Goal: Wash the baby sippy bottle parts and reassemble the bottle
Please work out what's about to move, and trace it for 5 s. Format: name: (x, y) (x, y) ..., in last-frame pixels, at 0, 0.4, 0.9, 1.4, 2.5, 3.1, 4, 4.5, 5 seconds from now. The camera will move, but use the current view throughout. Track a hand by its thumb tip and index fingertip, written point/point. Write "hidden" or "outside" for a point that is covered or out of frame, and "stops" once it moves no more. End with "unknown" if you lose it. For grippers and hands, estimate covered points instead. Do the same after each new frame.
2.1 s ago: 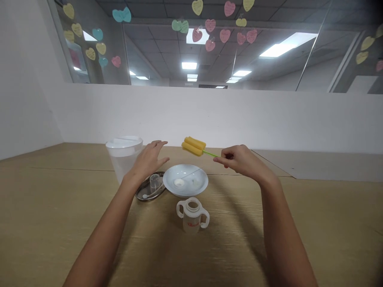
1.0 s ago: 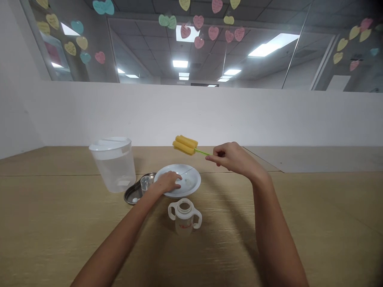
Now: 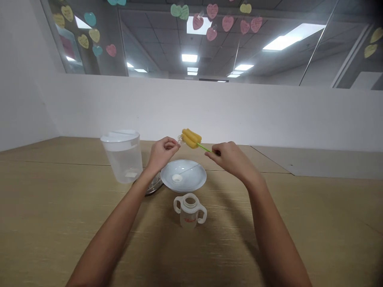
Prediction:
yellow sponge brush with green handle: (199, 145) (191, 147) (190, 148) (193, 149) (193, 150) (188, 152) (184, 153) (186, 153) (188, 153)
clear silicone nipple: (180, 140) (173, 141) (171, 143) (175, 142) (178, 143) (169, 145) (147, 162) (139, 180) (141, 184)
left hand: (178, 146)/(177, 145) (171, 143)/(172, 143) (169, 141)/(170, 153) (175, 141)/(175, 149) (177, 146)/(178, 142) (167, 140)/(167, 152) (157, 155)/(155, 149) (146, 179)/(148, 172) (141, 183)/(145, 176)
right hand: (208, 154)/(221, 161) (199, 156)/(211, 164) (199, 157)/(210, 166) (201, 156)/(209, 166) (203, 157)/(211, 164) (199, 159)/(208, 166) (196, 160)/(209, 168) (198, 159)/(211, 167) (198, 160)/(213, 166)

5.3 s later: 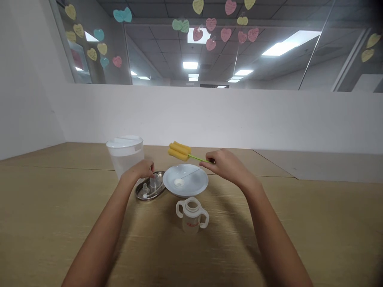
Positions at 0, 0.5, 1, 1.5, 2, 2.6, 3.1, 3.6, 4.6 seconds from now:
white screw ring: (179, 182) (179, 182) (181, 183) (180, 171) (172, 148) (175, 157) (173, 150) (167, 149) (170, 156)
left hand: (153, 178)/(153, 174) (183, 182)/(183, 177) (182, 190)/(184, 181) (180, 178)/(183, 166) (177, 155)/(171, 131) (178, 163)/(182, 152) (177, 145)/(178, 147) (173, 155)/(166, 131) (176, 161)/(163, 133)

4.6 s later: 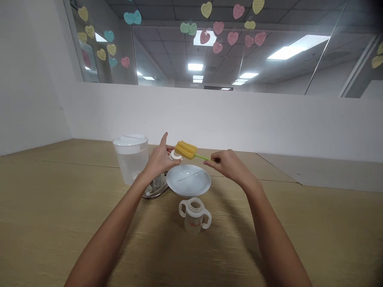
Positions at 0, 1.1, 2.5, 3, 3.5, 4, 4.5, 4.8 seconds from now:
yellow sponge brush with green handle: (197, 155) (211, 158) (210, 172) (204, 181) (205, 173) (242, 128) (250, 126) (246, 136)
white screw ring: (175, 155) (156, 189) (159, 187) stops
sippy bottle with white handles: (194, 215) (194, 215) (194, 215) (194, 215) (194, 215) (195, 215) (200, 212) (197, 168)
left hand: (180, 161)/(168, 133) (161, 191)/(160, 183) (136, 157)/(114, 137) (136, 156)/(113, 136) (140, 150)/(113, 116) (190, 222)/(203, 200) (195, 220)/(207, 206) (199, 180)/(201, 162)
right hand: (207, 162)/(221, 168) (217, 164)/(229, 169) (216, 176)/(225, 179) (212, 184)/(215, 185) (214, 174)/(217, 177) (248, 140)/(243, 137) (260, 133)/(251, 126) (267, 123)/(250, 138)

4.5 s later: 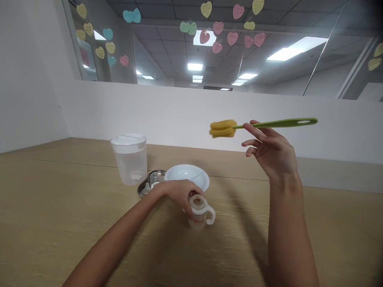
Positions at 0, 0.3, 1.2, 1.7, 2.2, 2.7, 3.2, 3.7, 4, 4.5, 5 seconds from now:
yellow sponge brush with green handle: (248, 126) (245, 136) (206, 150) (202, 151) (198, 156) (195, 160) (184, 154) (182, 153) (183, 155) (184, 155) (187, 153)
sippy bottle with white handles: (198, 212) (195, 168) (175, 152) (174, 152) (178, 154) (184, 159) (172, 154) (171, 154) (171, 153) (174, 154) (176, 153)
left hand: (193, 220)/(205, 206) (198, 180)/(200, 162) (179, 158)/(178, 146) (175, 158)/(177, 147) (178, 161)/(180, 149) (184, 163)/(188, 152) (175, 160)/(175, 150) (175, 161)/(174, 149) (174, 160)/(173, 148) (174, 159)/(177, 147) (175, 158)/(179, 146)
right hand: (259, 133)/(250, 126) (266, 123)/(249, 138) (216, 142)/(215, 143) (211, 142)/(210, 143) (199, 150)/(195, 152) (193, 155)/(188, 156) (197, 157)/(193, 153) (206, 152)/(199, 150) (200, 156)/(200, 159) (196, 156)/(191, 155) (198, 153)/(193, 151)

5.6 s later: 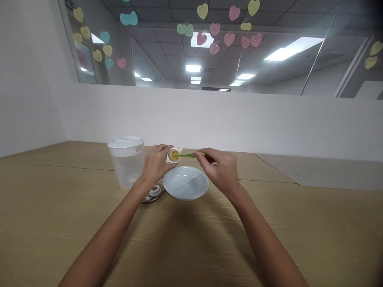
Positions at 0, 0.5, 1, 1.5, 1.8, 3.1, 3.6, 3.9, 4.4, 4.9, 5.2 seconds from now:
yellow sponge brush with green handle: (185, 155) (188, 151) (197, 151) (228, 140) (226, 142) (227, 148) (223, 157) (223, 157) (223, 157) (217, 167) (218, 174)
sippy bottle with white handles: (172, 155) (170, 152) (170, 154) (177, 162) (179, 162) (186, 175) (206, 215) (206, 218) stops
left hand: (175, 161)/(176, 149) (175, 159)/(175, 146) (173, 161)/(172, 147) (180, 168)/(188, 167) (182, 171)/(189, 170) (190, 179)/(190, 154) (213, 229)/(214, 207) (213, 232)/(214, 211) (212, 232)/(216, 209) (172, 156)/(169, 141) (159, 170)/(158, 170)
right hand: (198, 153)/(195, 157) (214, 147)/(210, 152) (238, 138)/(233, 144) (267, 131)/(265, 137) (264, 131)/(262, 137) (254, 133)/(252, 142) (241, 140)/(241, 148) (239, 141)/(240, 149) (239, 141)/(240, 149) (223, 159)/(223, 162) (223, 177)/(224, 177)

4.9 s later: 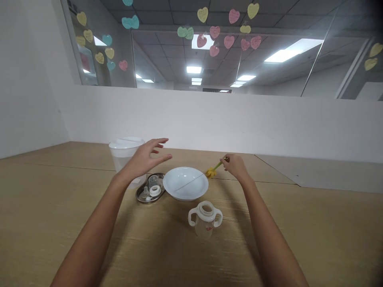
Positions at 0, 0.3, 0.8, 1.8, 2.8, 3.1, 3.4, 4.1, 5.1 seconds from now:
yellow sponge brush with green handle: (216, 167) (217, 175) (211, 180) stops
thin wire straw brush: (189, 183) (189, 183) (189, 183) (189, 181) (190, 176) (192, 170) (190, 147) (194, 155) hidden
clear straw assembly with white weight: hidden hidden hidden hidden (158, 172) (159, 165) (170, 158) (178, 161) (182, 163)
left hand: (171, 157)/(169, 142) (159, 171)/(158, 170) (161, 182)/(163, 180) (161, 181)/(158, 180) (160, 171)/(158, 169) (159, 164)/(159, 160) (169, 160)/(171, 154) (176, 161)/(177, 155) (177, 165)/(182, 159)
right hand: (223, 160)/(223, 163) (223, 178)/(224, 178) (217, 195)/(218, 194) (202, 175)/(204, 170) (207, 171)/(208, 173) (206, 161)/(207, 163) (226, 139)/(227, 140) (223, 150)/(223, 153) (209, 148)/(212, 151)

